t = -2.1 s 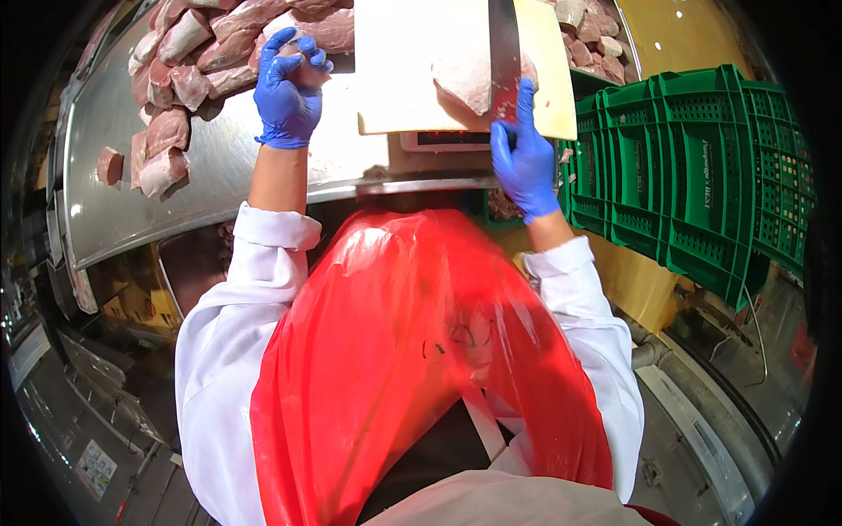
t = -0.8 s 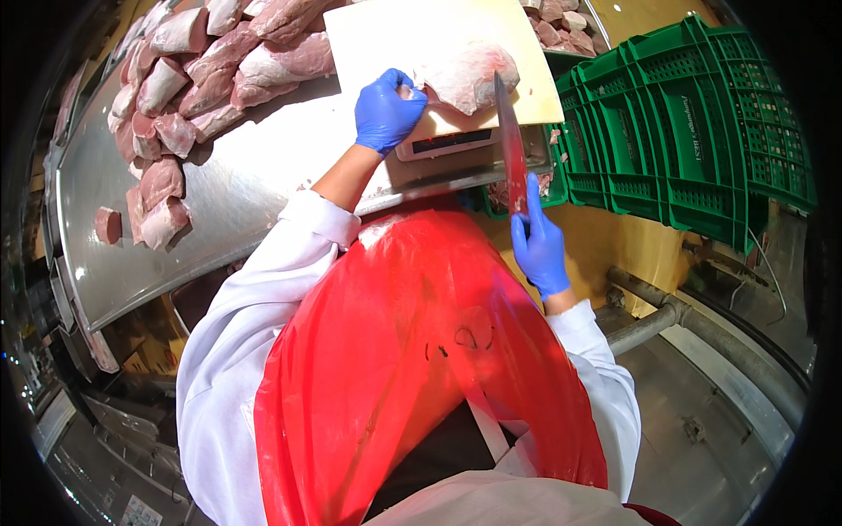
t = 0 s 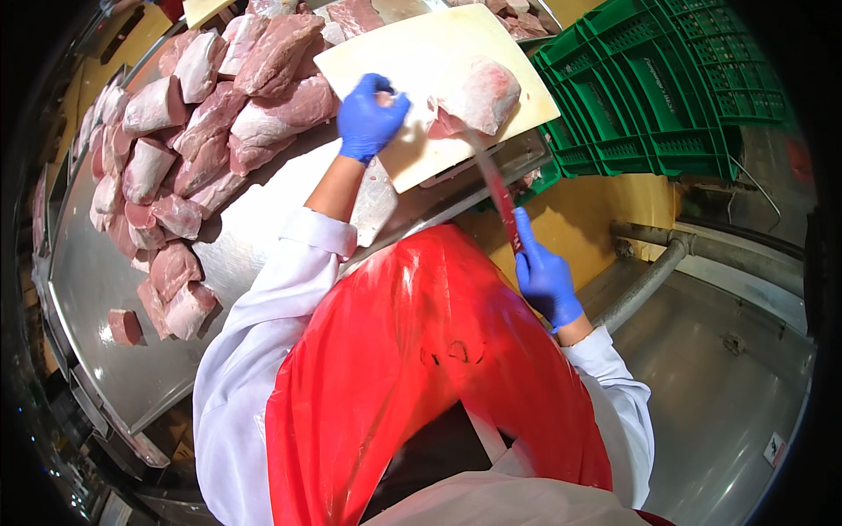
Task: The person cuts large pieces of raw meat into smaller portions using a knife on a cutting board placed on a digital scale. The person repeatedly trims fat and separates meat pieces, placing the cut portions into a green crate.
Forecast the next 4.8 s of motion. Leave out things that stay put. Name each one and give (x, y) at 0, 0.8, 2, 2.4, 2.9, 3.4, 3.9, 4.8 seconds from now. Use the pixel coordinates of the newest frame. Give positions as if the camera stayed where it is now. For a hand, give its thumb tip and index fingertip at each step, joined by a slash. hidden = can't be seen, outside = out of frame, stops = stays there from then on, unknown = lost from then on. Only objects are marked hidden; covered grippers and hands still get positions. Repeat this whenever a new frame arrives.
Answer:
large knife with black handle: (499, 197) (474, 190) (590, 189) (598, 185) (582, 148) (540, 99) (501, 176) (485, 107)
rounded chunk of pork: (482, 97) (482, 97) (482, 97) (478, 97) (468, 59) (484, 92) stops
small meat scrap: (445, 125) (417, 101) hidden hidden hidden hidden hidden hidden
left hand: (409, 101)/(393, 94) (399, 102)/(390, 103) (561, 14)/(555, 11) (512, 92)/(478, 40) (470, 63)/(456, 46) (393, 78)/(377, 73) (370, 115)/(366, 111) (444, 108)/(431, 109)
right hand: (523, 252)/(520, 203) (498, 251)/(492, 195) (582, 225)/(604, 189) (594, 218)/(609, 187) (582, 183)/(596, 147) (536, 122)/(547, 80) (526, 203)/(516, 173) (487, 146)/(502, 103)

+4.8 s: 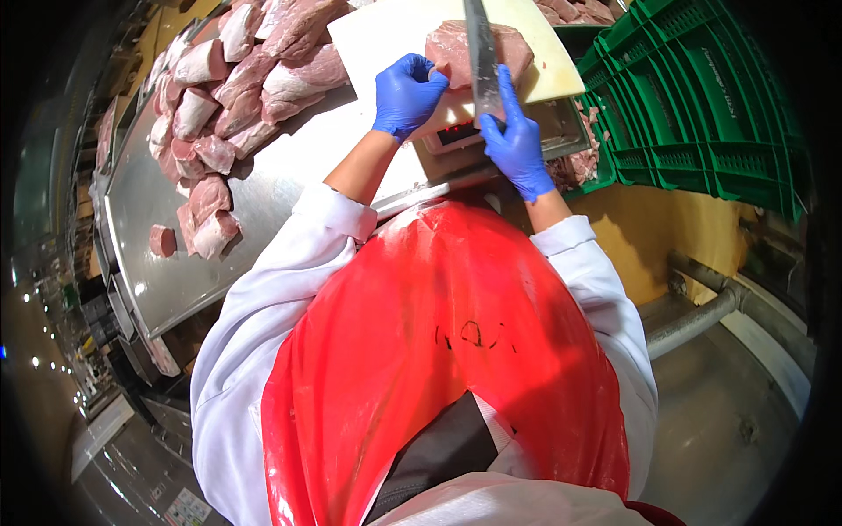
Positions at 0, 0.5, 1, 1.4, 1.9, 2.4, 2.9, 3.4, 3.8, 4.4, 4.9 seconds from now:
large knife with black handle: (484, 72) (457, 65) (445, 104) (545, 107) outside (564, 11) (528, 97) (571, 95) (494, 59) (473, 28) (536, 111)
rounded chunk of pork: (479, 55) (479, 55) (479, 55) (479, 55) (479, 55) (518, 42) stops
small meat scrap: hidden (418, 143) (510, 157) (502, 145) (496, 137) (443, 110) (387, 87) hidden hidden hidden hidden
thin strip of meat trimming: hidden hidden hidden hidden hidden hidden hidden hidden (472, 70) (462, 57) (448, 57)
left hand: (442, 74)/(432, 75) (455, 83)/(449, 83) (484, 140)/(487, 141) outside/(397, 5) (512, 98)/(512, 101) (486, 71)/(480, 75) (383, 79)/(379, 52) (499, 76)/(486, 65) (476, 72)/(467, 75) (448, 57)/(445, 62) (436, 58)/(423, 47)
right hand: (486, 116)/(505, 70) (437, 112)/(476, 72) (420, 135)/(440, 116) (513, 117)/(569, 103) (556, 7)/outside (557, 38)/(566, 5) (554, 140)/(549, 99) (574, 144)/(587, 101) (510, 108)/(513, 61) (501, 79)/(495, 30) (569, 179)/(561, 117)

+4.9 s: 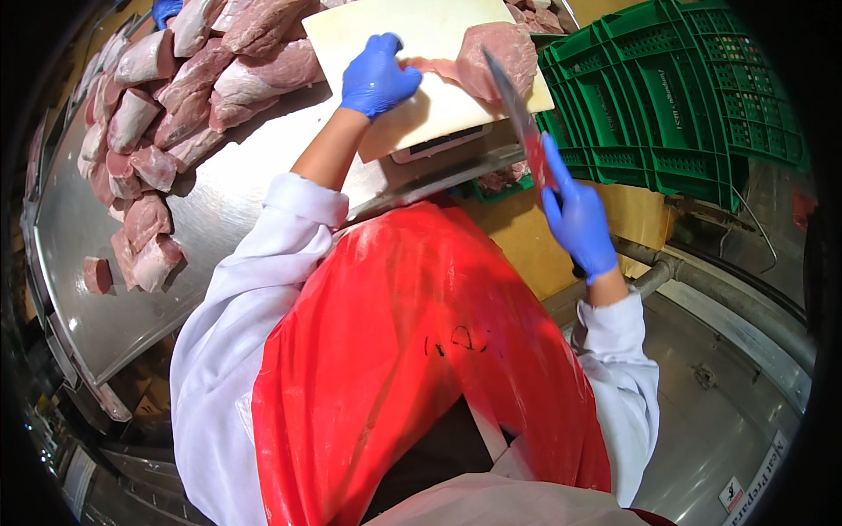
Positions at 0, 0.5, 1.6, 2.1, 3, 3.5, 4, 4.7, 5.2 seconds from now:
large knife with black handle: (522, 129) (466, 81) (475, 70) (552, 147) (598, 189) (583, 144) (564, 139) (512, 152) (571, 109)
rounded chunk of pork: (497, 62) (497, 62) (497, 62) (497, 62) (457, 50) hidden hidden hidden hidden
oblong pork loin piece with fat cap: hidden hidden hidden hidden hidden hidden (136, 63) (159, 54) (447, 63)
thin strip of meat trimming: (429, 66) (394, 62) (430, 73) hidden hidden hidden hidden hidden hidden
left hand: (418, 66)/(403, 53) (440, 78)/(438, 75) (411, 75)/(413, 69) (418, 7)/(410, 5) (462, 32)/(447, 18) outside (153, 61)/(127, 90) (161, 41)/(144, 49) (431, 95)/(462, 37)
right hand: (548, 191)/(547, 137) (512, 137)/(489, 89) (498, 115)/(490, 69) (576, 198)/(577, 159) (588, 222)/(609, 193) (580, 184)/(595, 150) (560, 184)/(579, 148) (516, 211)/(534, 168) (561, 154)/(567, 131)

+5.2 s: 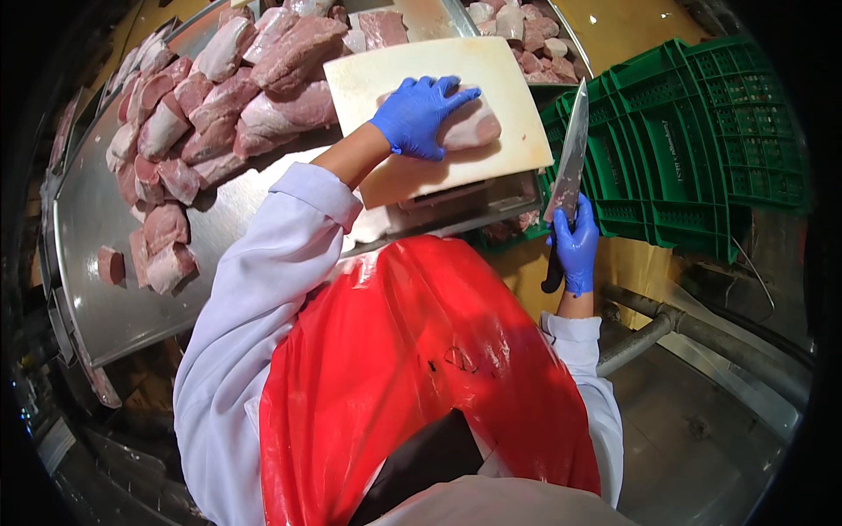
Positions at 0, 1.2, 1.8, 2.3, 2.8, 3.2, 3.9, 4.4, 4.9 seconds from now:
large knife with black handle: (571, 168) (502, 189) (433, 149) (487, 137) (443, 164) (502, 204) (428, 111) (459, 113) (420, 129)
thin pork end slice: hidden hidden (422, 150) (403, 158) (403, 158) (406, 134) (405, 131) (405, 138) (396, 134)
left hand: (439, 149)/(472, 94) (398, 142)/(380, 150) (405, 150)/(401, 155) (360, 161)/(352, 162) (345, 117)/(342, 119) (417, 114)/(402, 109) (399, 133)/(398, 128) (421, 104)/(408, 88) (406, 115)/(395, 109)
right hand: (557, 213)/(566, 190) (552, 220)/(526, 191) (497, 190)/(460, 158) (511, 198)/(510, 149) (462, 227)/(459, 179) (496, 264)/(520, 215) (435, 140)/(441, 109) (452, 147)/(478, 102) (442, 166)/(427, 118)

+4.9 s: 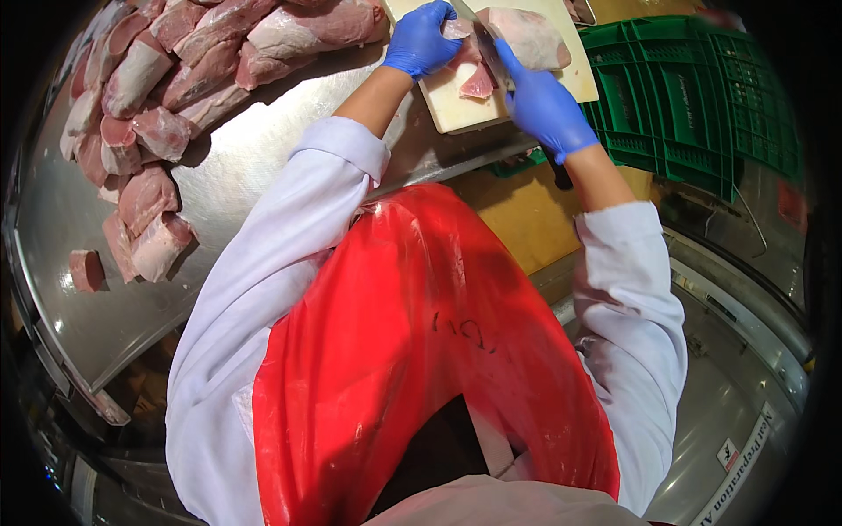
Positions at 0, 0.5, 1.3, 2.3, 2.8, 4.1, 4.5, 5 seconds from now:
large knife with black handle: (488, 50) (543, 117) (581, 66) (578, 35) (506, 47) (515, 42) (530, 99) (587, 105)
oblong pork loin piece with fat cap: (525, 38) (525, 38) (525, 38) (544, 52) stops
left hand: (465, 35)/(451, 27) (422, 35)/(400, 27) (382, 34)/(363, 20) (518, 75)/(482, 45) (423, 87)/(372, 69) (471, 61)/(467, 46) (477, 53)/(477, 37) (456, 54)/(444, 47)
right hand: (512, 89)/(497, 40) (596, 176)/(576, 141) (575, 93)/(572, 80) (572, 22)/outside (543, 81)/(540, 59) (527, 94)/(534, 54) (574, 165)/(558, 119) (597, 153)/(600, 106)

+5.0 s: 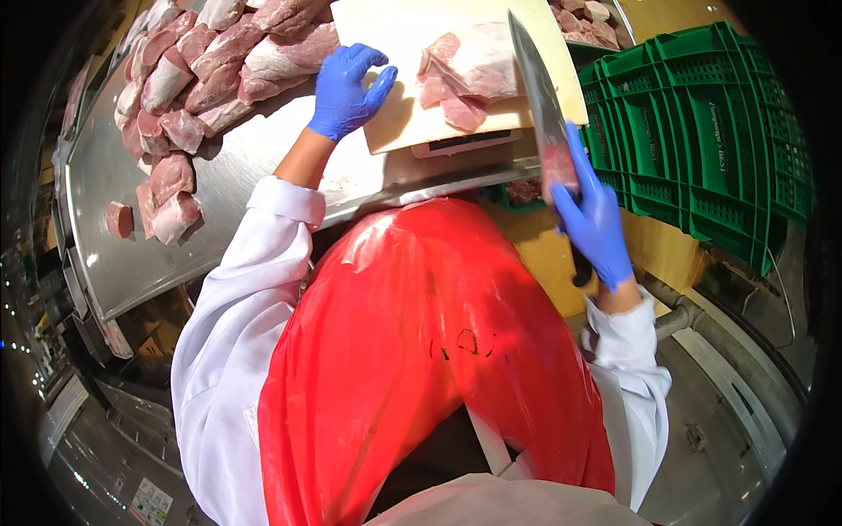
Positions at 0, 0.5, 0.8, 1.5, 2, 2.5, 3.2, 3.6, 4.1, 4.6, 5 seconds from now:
large knife with black handle: (547, 125) (448, 31) (475, 165) (443, 90) (458, 29) (450, 39) (552, 151) (589, 139) (586, 109) (468, 56) (457, 84)
ragged pork slice: (447, 92) (447, 92) (447, 92) (440, 81) (459, 88) (461, 90) (426, 84) (239, 141) hidden hidden hidden
left hand: (399, 75)/(389, 69) (408, 76)/(405, 70) (408, 53)/(396, 45) (420, 59)/(411, 57) (441, 79)/(433, 71) (442, 76)/(437, 74) (397, 70)/(390, 68) (204, 176)/(210, 159) (192, 252)/(188, 261) (292, 48)/(258, 30) (302, 44)/(291, 21)
right hand: (556, 185)/(567, 126) (462, 88)/(468, 35) (506, 244)/(509, 181) (467, 153)/(469, 95) (464, 47)/(476, 13) (460, 66)/(463, 28) (617, 220)/(581, 172) (605, 191)/(609, 148) (579, 138)/(602, 94) (480, 97)/(488, 46) (488, 165)/(478, 109)

